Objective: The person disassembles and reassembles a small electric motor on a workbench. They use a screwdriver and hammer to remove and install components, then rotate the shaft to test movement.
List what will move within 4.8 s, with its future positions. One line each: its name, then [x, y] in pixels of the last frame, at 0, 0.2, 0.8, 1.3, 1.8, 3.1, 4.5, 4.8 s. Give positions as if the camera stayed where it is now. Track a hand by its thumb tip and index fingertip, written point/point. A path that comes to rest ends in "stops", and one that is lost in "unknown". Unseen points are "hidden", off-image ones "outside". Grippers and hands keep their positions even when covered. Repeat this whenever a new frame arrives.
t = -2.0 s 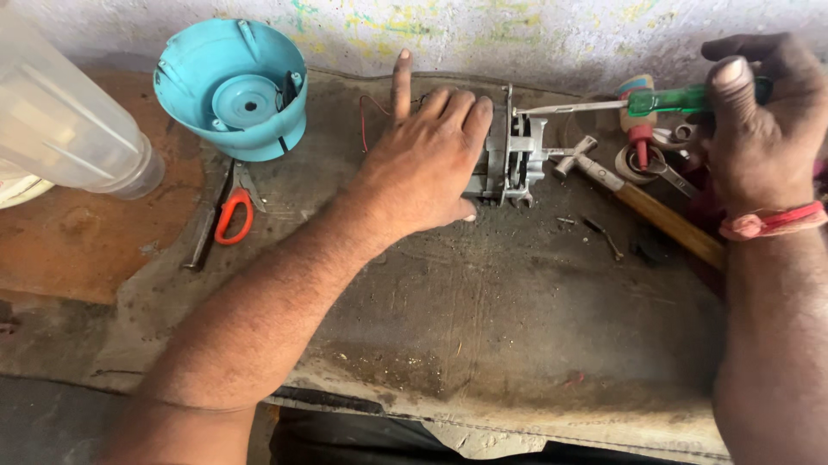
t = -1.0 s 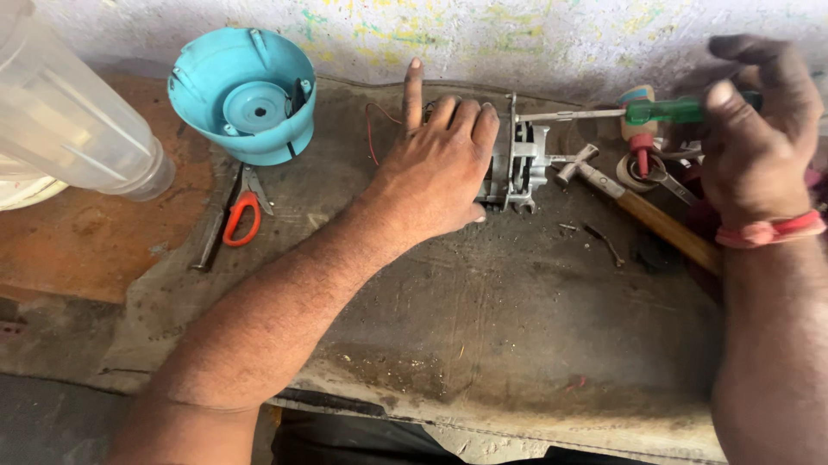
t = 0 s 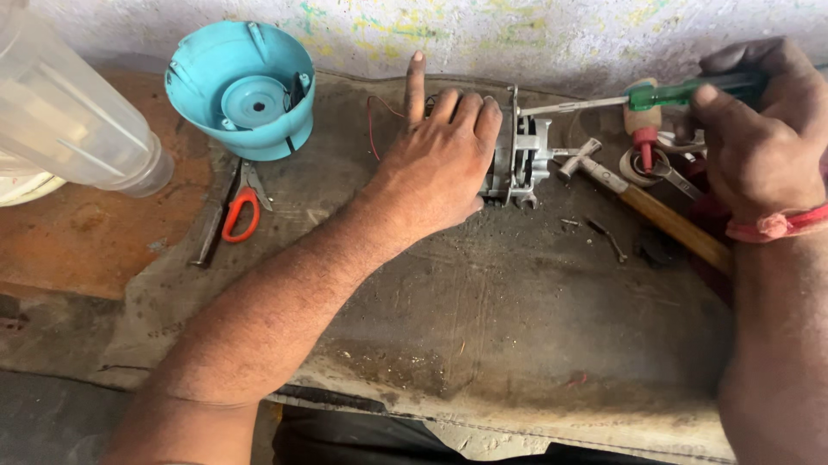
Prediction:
small electric motor: [497, 154] [497, 154] [495, 153] [495, 154] [498, 148] [464, 116] [499, 144] [510, 171]
green-handled screwdriver: [640, 98] [640, 105] [632, 117] [632, 115] [646, 113] hidden [448, 376] [448, 376]
wooden-handled hammer: [646, 203] [646, 203] [646, 203] [646, 203] [646, 203] [662, 201] [604, 272] [610, 289]
left hand: [470, 186]/[485, 102] [468, 168]/[486, 100] [463, 155]/[482, 103] [464, 153]/[483, 102] [465, 155]/[484, 100] [432, 131]/[469, 98] [496, 201]/[494, 106] [509, 221]/[508, 124]
right hand: [711, 94]/[720, 70] [694, 84]/[700, 86] [694, 89]/[689, 96] [699, 82]/[689, 91] [708, 100]/[708, 88] [656, 218]/[692, 198] [611, 249]/[634, 223] [532, 198]/[570, 122]

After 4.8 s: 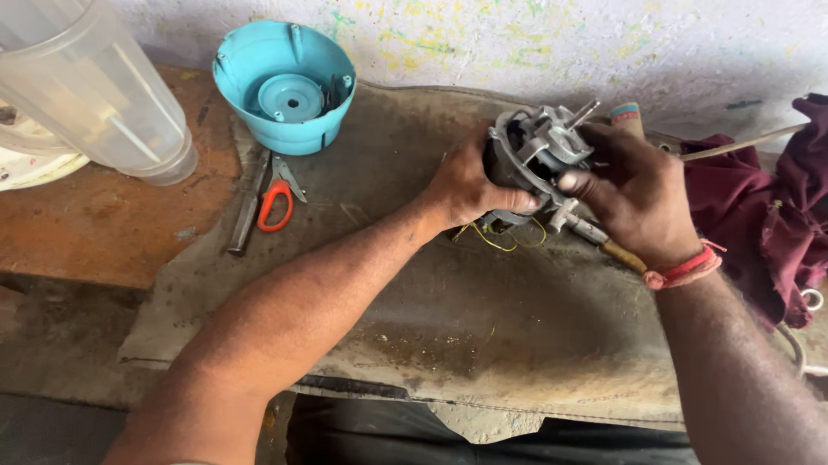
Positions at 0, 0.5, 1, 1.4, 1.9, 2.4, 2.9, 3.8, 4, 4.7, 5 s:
small electric motor: [530, 164] [521, 158] [530, 161] [537, 156] [550, 165] [540, 173] [510, 146] [499, 142] [498, 144] [510, 156] [510, 162]
wooden-handled hammer: [621, 253] [621, 253] [621, 253] [621, 253] [621, 253] [621, 253] [622, 237] [693, 256] [627, 228] [675, 277] [675, 277]
left hand: [530, 206]/[522, 128] [526, 195]/[518, 120] [527, 203]/[521, 126] [552, 197]/[524, 106] [524, 198]/[515, 137] [503, 219]/[525, 141] [507, 188]/[519, 126] [493, 146]/[491, 129] [490, 148]/[485, 128] [515, 203]/[497, 116] [511, 206]/[501, 125]
right hand: [558, 182]/[581, 125] [568, 171]/[572, 124] [565, 172]/[572, 125] [550, 213]/[600, 118] [553, 214]/[588, 111] [575, 228]/[552, 111] [607, 242]/[619, 226] [664, 232]/[637, 182] [604, 213]/[609, 182] [551, 170]/[578, 111] [538, 167]/[555, 112]

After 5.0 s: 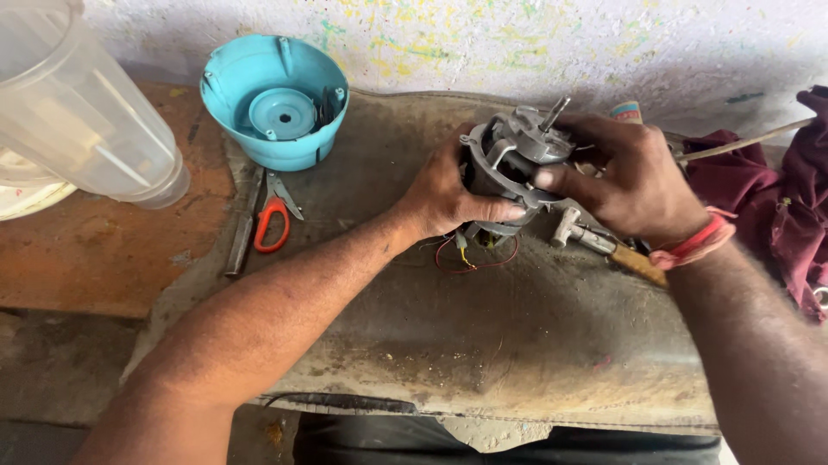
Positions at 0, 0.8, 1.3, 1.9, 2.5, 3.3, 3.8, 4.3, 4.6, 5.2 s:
small electric motor: [510, 172] [522, 213] [519, 208] [521, 209] [519, 209] [532, 211] [526, 214] [520, 211] stops
left hand: [512, 218]/[499, 134] [490, 248]/[536, 164] [488, 254]/[530, 158] [487, 255]/[531, 160] [454, 122]/[451, 83] [438, 197]/[437, 184] [447, 184]/[452, 171] [439, 175]/[445, 175] [421, 182]/[432, 186] [489, 266]/[522, 167]
right hand: [538, 178]/[554, 121] [535, 254]/[560, 178] [541, 254]/[564, 178] [531, 254]/[561, 175] [534, 256]/[566, 182] [546, 266]/[582, 190] [539, 263]/[574, 187] [532, 255]/[568, 184] [534, 251]/[569, 190] [528, 256]/[555, 178]

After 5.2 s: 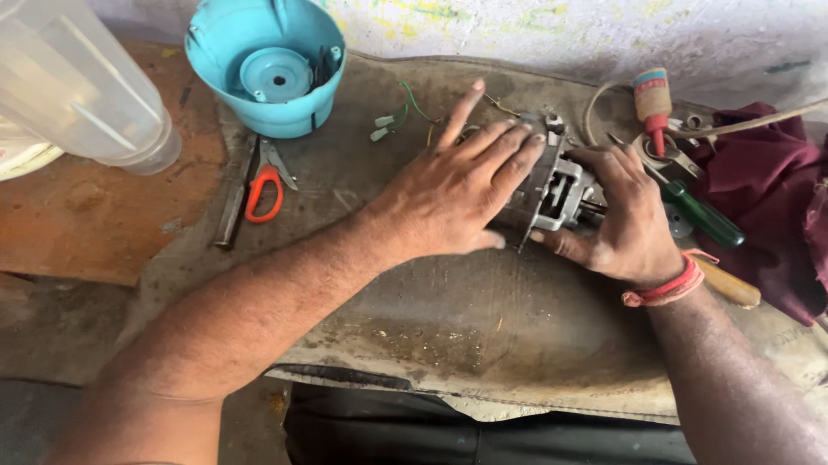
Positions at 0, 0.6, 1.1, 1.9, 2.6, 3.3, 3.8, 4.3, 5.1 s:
small electric motor: [528, 185] [524, 186] [528, 183] [527, 181] [525, 184] [526, 181] [526, 185] [520, 183] [503, 169]
green-handled screwdriver: [674, 191] [674, 191] [674, 191] [674, 191] [674, 191] [674, 191] [674, 191] [675, 192] [605, 271]
left hand: [496, 246]/[537, 137] [494, 237]/[532, 138] [496, 239]/[533, 141] [491, 237]/[532, 140] [490, 235]/[530, 141] [491, 237]/[528, 138] [496, 234]/[531, 138] [484, 231]/[528, 132] [470, 216]/[510, 114]
right hand: [539, 236]/[574, 150] [552, 244]/[590, 147] [537, 239]/[579, 154] [543, 233]/[572, 148] [540, 232]/[575, 150] [552, 235]/[581, 152] [536, 236]/[570, 159] [694, 219]/[706, 202] [611, 289]/[620, 263]

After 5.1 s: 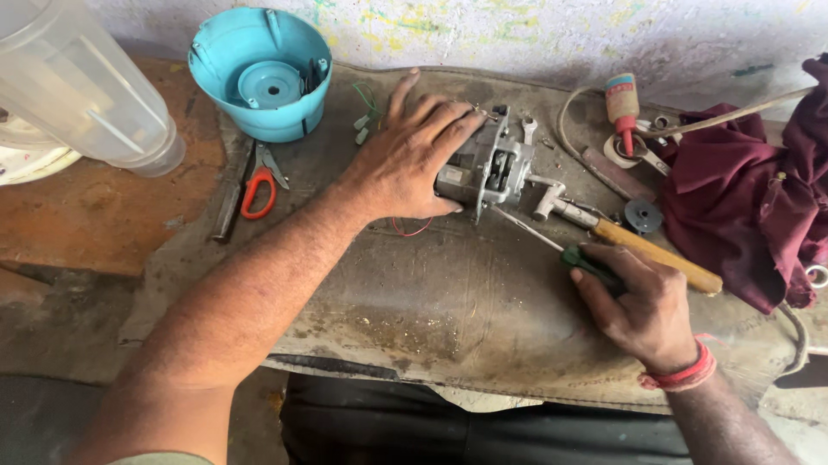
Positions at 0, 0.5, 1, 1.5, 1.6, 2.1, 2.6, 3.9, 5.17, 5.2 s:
green-handled screwdriver: [572, 256] [570, 254] [573, 243] [572, 243] [574, 239] [575, 234] [577, 237] [575, 240] stops
left hand: [450, 211]/[478, 114] [453, 210]/[480, 112] [455, 210]/[482, 114] [456, 207]/[480, 113] [453, 207]/[479, 114] [455, 216]/[477, 113] [439, 215]/[467, 115] [440, 221]/[461, 120] [438, 217]/[459, 113] [437, 217]/[459, 111]
right hand: [576, 272]/[583, 247] [577, 273]/[584, 248] [584, 249]/[583, 243] [578, 249]/[577, 246] [580, 251]/[583, 245] [576, 243]/[599, 240] [578, 248]/[594, 230] [579, 253]/[597, 242] [563, 254]/[593, 265] [562, 253]/[592, 266]

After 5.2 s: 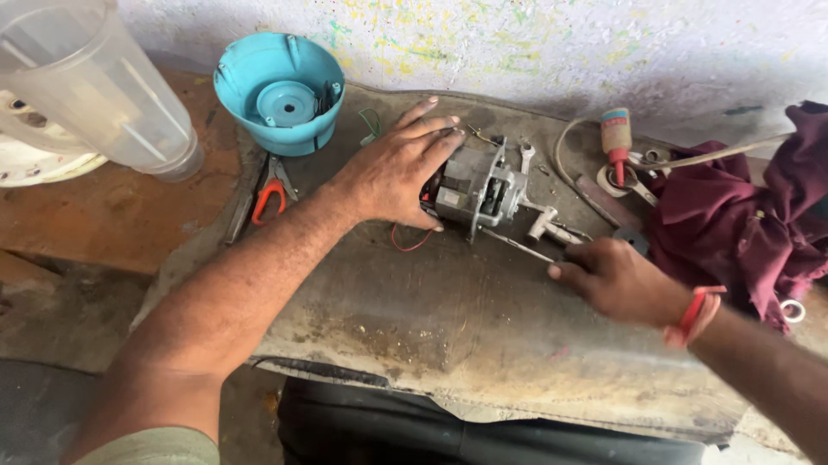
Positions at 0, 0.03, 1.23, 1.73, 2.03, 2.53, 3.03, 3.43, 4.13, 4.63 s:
green-handled screwdriver: [559, 265] [559, 262] [584, 208] [587, 200] [587, 189] [580, 191] [584, 186] [589, 184] stops
left hand: [435, 230]/[458, 135] [434, 229]/[458, 133] [450, 232]/[475, 143] [451, 235]/[475, 144] [450, 232]/[478, 142] [446, 234]/[478, 145] stops
right hand: [551, 270]/[579, 282] [550, 269]/[578, 283] [583, 217]/[591, 191] [586, 211]/[593, 188] [590, 208]/[603, 176] [583, 198]/[597, 201] [582, 192]/[607, 197] [590, 199]/[616, 181] [597, 196]/[613, 177] [584, 174]/[602, 176]

